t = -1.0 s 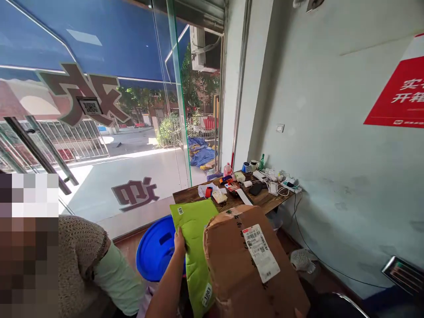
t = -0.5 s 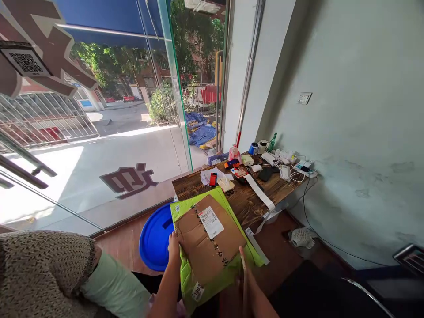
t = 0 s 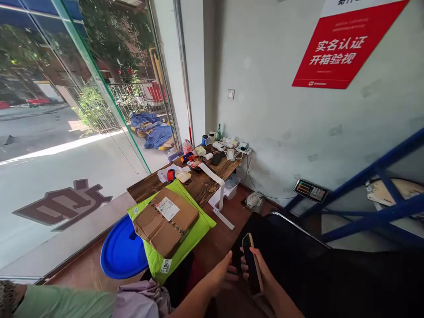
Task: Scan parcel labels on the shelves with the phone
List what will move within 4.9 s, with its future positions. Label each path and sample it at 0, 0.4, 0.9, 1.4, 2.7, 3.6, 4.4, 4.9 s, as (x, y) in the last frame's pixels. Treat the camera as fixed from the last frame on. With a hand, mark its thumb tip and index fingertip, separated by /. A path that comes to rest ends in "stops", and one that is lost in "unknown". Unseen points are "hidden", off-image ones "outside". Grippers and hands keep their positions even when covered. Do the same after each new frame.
smartphone: (252, 264) outside outside hidden hidden hidden hidden hidden
left hand: (230, 249)/(236, 262) outside outside unknown
right hand: (248, 247)/(244, 252) outside/(377, 316) outside unknown

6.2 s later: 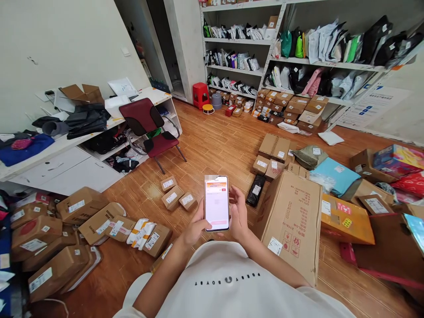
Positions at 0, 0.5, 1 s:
smartphone: (217, 203) (216, 196) (211, 190)
left hand: (212, 227)/(213, 195) (211, 220)/(211, 189) (207, 208)/(205, 182)
right hand: (234, 205)/(232, 188) (229, 215)/(229, 190) (214, 186)/(215, 182)

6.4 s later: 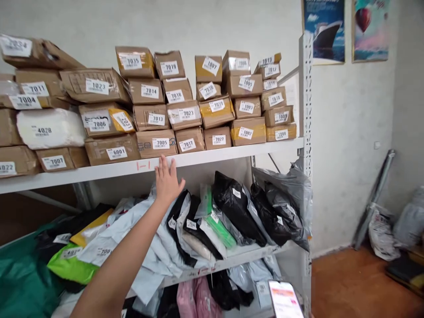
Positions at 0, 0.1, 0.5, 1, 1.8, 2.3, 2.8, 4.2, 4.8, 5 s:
smartphone: hidden hidden (202, 205) (195, 215) stops
left hand: (183, 180)/(174, 162) (182, 187)/(178, 172) (180, 220)/(188, 213) (167, 220)/(173, 214) (175, 236)/(181, 229) (174, 236)/(179, 230) (172, 237)/(178, 231) (170, 242)/(176, 236) (164, 251)/(172, 243) (164, 250)/(171, 243)

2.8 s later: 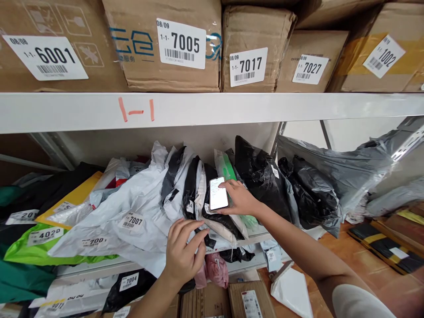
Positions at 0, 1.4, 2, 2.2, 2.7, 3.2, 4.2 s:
left hand: (198, 238)/(209, 232) (196, 245)/(207, 240) (188, 257)/(200, 249) (188, 256)/(200, 249) (189, 255)/(201, 247) stops
right hand: (219, 214)/(219, 188) (214, 205)/(215, 179) (212, 178)/(210, 184) (213, 177)/(210, 183) (218, 182)/(211, 187) (224, 179)/(214, 185) (224, 180)/(218, 185)

